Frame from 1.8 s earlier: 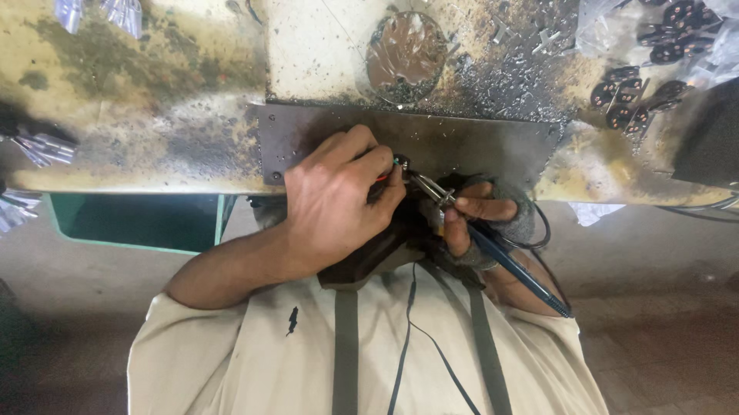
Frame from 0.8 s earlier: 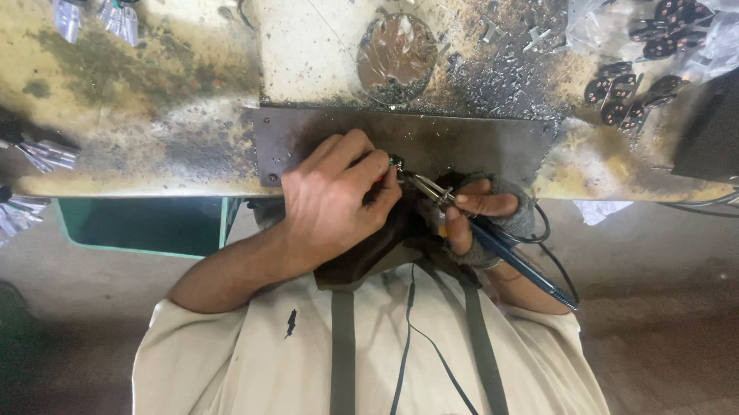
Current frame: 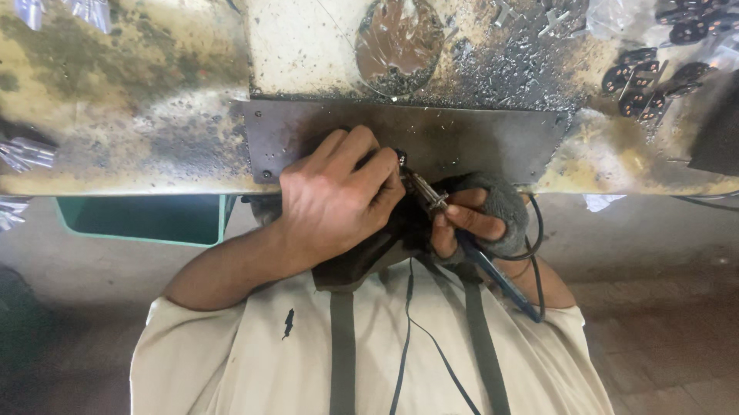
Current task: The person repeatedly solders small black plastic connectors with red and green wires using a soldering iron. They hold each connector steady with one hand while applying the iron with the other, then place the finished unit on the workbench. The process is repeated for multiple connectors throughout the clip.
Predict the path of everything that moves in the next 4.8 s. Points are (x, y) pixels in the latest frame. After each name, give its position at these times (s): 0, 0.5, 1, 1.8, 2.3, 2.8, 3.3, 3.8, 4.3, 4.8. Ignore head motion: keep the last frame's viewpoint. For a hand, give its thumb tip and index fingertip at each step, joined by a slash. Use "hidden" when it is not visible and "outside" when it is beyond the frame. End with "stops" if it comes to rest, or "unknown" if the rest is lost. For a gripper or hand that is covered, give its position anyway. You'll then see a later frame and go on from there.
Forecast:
blue-handled soldering iron: (471, 246) (484, 245) (643, 64) (509, 178) (571, 127) (523, 110) (476, 188) (481, 186) (464, 182) (456, 180)
small round black connector: (400, 158) (399, 159) (395, 152) (400, 150) (405, 150) (401, 152) (406, 157) (406, 154) (363, 162) hidden
small round black connector: hidden hidden hidden hidden hidden (476, 41) (428, 163) (423, 156) (411, 149) (403, 145)
left hand: (395, 172)/(386, 174) (390, 170)/(384, 174) (390, 158)/(379, 163) (394, 163)/(383, 161) (401, 159)/(387, 161) (393, 162)/(385, 163) (396, 165)/(389, 161) (393, 165)/(384, 163) (309, 167)/(307, 148) outside
right hand: (448, 216)/(457, 220) (453, 207)/(479, 201) (625, 21)/(658, 19) (514, 156)/(512, 131) (500, 136)/(570, 78) (482, 65)/(543, 65) (423, 162)/(480, 148) (428, 156)/(474, 154) (413, 154)/(463, 146) (402, 146)/(459, 140)

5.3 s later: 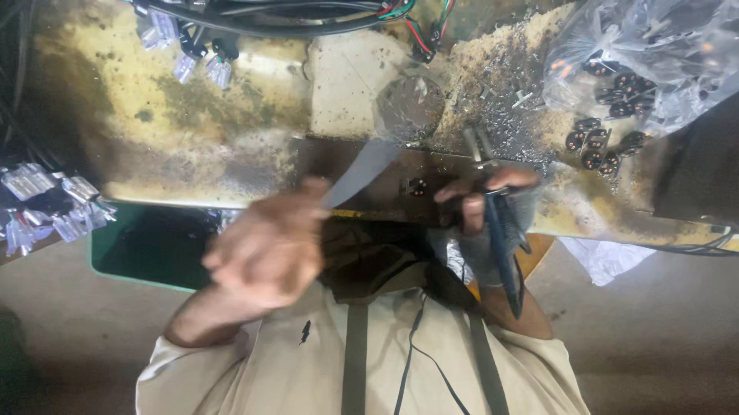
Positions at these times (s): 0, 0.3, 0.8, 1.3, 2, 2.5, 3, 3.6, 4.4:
blue-handled soldering iron: (497, 222) (477, 233) (479, 225) (476, 247) (483, 229) (462, 233) (460, 243) (483, 275) (478, 277)
black cable with red and green wires: (346, 188) (417, 219) (400, 200) (390, 200) (382, 207) (385, 137) (389, 189) (395, 201) (406, 199)
left hand: (290, 201)/(301, 171) (404, 236)/(388, 231) (403, 200)/(401, 193) (398, 196)/(390, 193) (408, 209)/(403, 198) (393, 140)/(382, 134) (407, 190)/(399, 180) (407, 204)/(401, 196) (411, 205)/(400, 197)
right hand: (466, 195)/(492, 177) (431, 210)/(471, 197) (427, 203)/(423, 196) (418, 216)/(425, 214) (429, 202)/(446, 197) (422, 210)/(448, 195) (412, 225)/(423, 196) (459, 224)/(470, 215) (456, 247)/(477, 242)

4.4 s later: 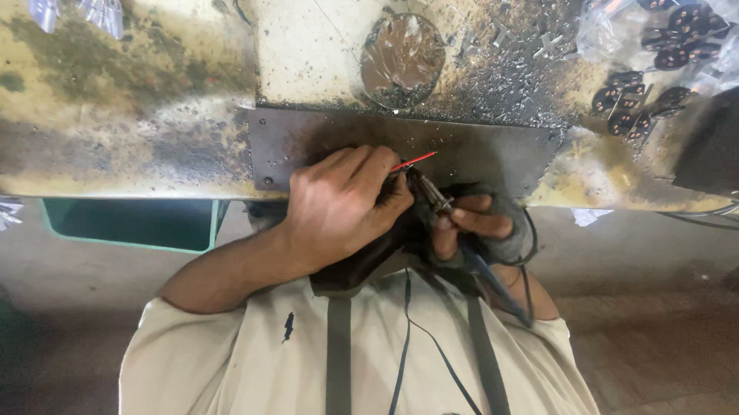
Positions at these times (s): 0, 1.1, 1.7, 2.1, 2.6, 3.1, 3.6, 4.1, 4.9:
blue-handled soldering iron: (471, 252) (466, 254) (489, 248) (472, 251) (446, 233) (475, 224) (452, 218) (467, 218) (470, 209)
small round black connector: (406, 168) (406, 168) (406, 168) (406, 168) (406, 168) (406, 168) (409, 159) (411, 150) (416, 131)
black cable with red and green wires: (393, 171) (392, 169) (391, 169) (394, 167) (396, 162) (396, 158) (384, 165) (381, 175) (360, 119)
left hand: (399, 177)/(385, 169) (401, 175)/(385, 170) (399, 176)/(386, 169) (401, 176)/(387, 165) (402, 173)/(389, 166) (404, 169)/(387, 164) (396, 180)/(390, 148) (404, 173)/(399, 164) (373, 106)/(364, 111)
right hand: (448, 217)/(473, 215) (446, 218)/(462, 220) (471, 219)/(488, 218) (451, 214)/(473, 215) (427, 211)/(423, 206) (443, 188)/(464, 182) (426, 164)/(401, 152) (423, 166)/(466, 169) (410, 163)/(422, 166)

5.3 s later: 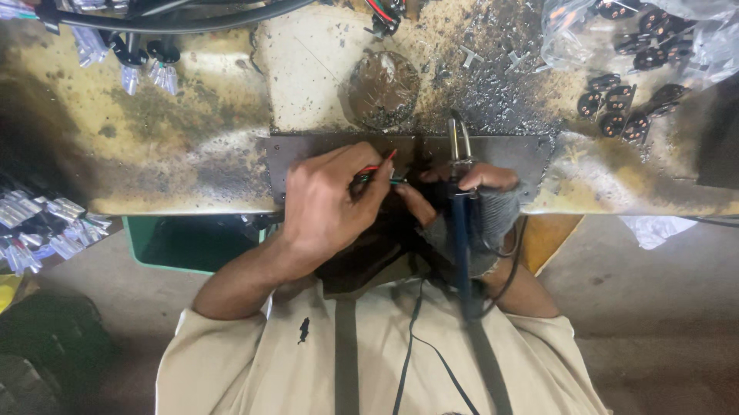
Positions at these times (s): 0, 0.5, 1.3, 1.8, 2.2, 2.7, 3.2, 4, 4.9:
blue-handled soldering iron: (461, 221) (450, 227) (457, 264) (467, 260) (472, 266) (473, 265) (501, 264) (485, 265) (493, 259)
small round black connector: (409, 182) (393, 177) (400, 178) stops
black cable with red and green wires: (363, 176) (363, 210) (383, 193) (389, 187) (390, 191) stops
left hand: (384, 164)/(374, 169) (389, 215)/(396, 207) (398, 192)/(389, 188) (395, 188)/(386, 185) (396, 194)/(383, 188) (400, 195)/(390, 187) (401, 197)/(390, 188) (401, 193)/(393, 186) (398, 193)/(386, 190)
right hand: (404, 196)/(413, 180) (402, 201)/(412, 182) (451, 242)/(452, 249) (443, 229)/(458, 222) (452, 234)/(465, 239) (452, 240)/(466, 240) (478, 223)/(488, 231) (460, 227)/(476, 226) (466, 227)/(491, 220)

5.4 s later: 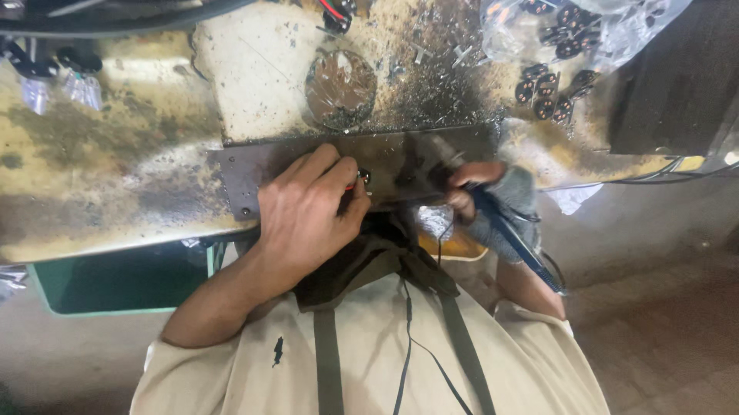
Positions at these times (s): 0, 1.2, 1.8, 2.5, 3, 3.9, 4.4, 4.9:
blue-handled soldering iron: (494, 211) (420, 211) (430, 212) (429, 204) (428, 204) (424, 201) (426, 202) (470, 202)
small round black connector: hidden (443, 138) (381, 176) (379, 170) (380, 169) (366, 164) (373, 164) (371, 169)
left hand: (359, 183)/(346, 186) (362, 189)/(351, 189) (360, 188)/(349, 190) (361, 184)/(351, 184) (354, 184)/(337, 175) outside outside (247, 214)/(256, 177)
right hand: (435, 187)/(446, 172) (422, 183)/(416, 167) (381, 188)/(425, 168) (380, 181)/(425, 162) (380, 180)/(423, 165) (374, 167)/(418, 160) (380, 165)/(420, 163) (441, 172)/(463, 157)

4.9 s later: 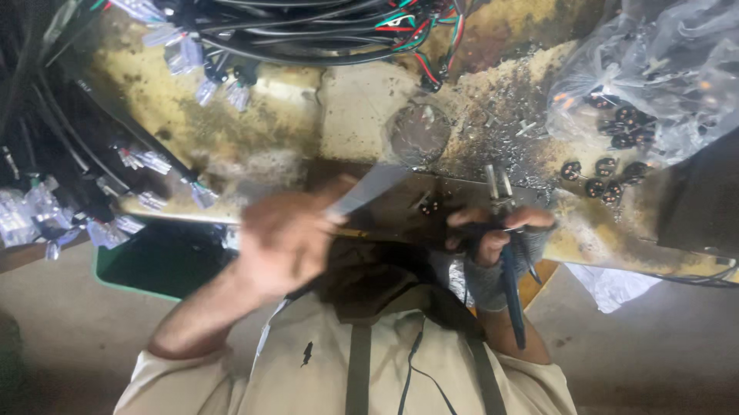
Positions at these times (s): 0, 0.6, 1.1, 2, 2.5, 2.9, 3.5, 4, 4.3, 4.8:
blue-handled soldering iron: (509, 259) (480, 256) (482, 248) (481, 251) (476, 251) (489, 260) (491, 258) (468, 262) (456, 263) (486, 294)
small round black connector: (428, 204) (428, 204) (428, 204) (428, 204) (428, 204) (428, 204) (428, 204) (425, 206) (423, 220) (427, 221)
black cable with red and green wires: (352, 199) (409, 229) (396, 228) (412, 225) (409, 217) (407, 230) (395, 228) (396, 167) (401, 177) (402, 223)
left hand: (310, 219)/(326, 191) (411, 236)/(408, 228) (407, 227)/(408, 218) (419, 227)/(407, 232) (405, 220)/(409, 201) (413, 239)/(416, 215) (416, 225)/(414, 215) (401, 168)/(395, 161) (409, 184)/(401, 177) (418, 222)/(411, 215)
right hand: (486, 225)/(509, 216) (433, 226)/(451, 217) (430, 219)/(448, 209) (429, 227)/(429, 220) (429, 222)/(432, 220) (430, 235)/(469, 222) (433, 224)/(437, 228) (428, 231)/(460, 223) (415, 232)/(445, 219) (454, 254)/(473, 250)

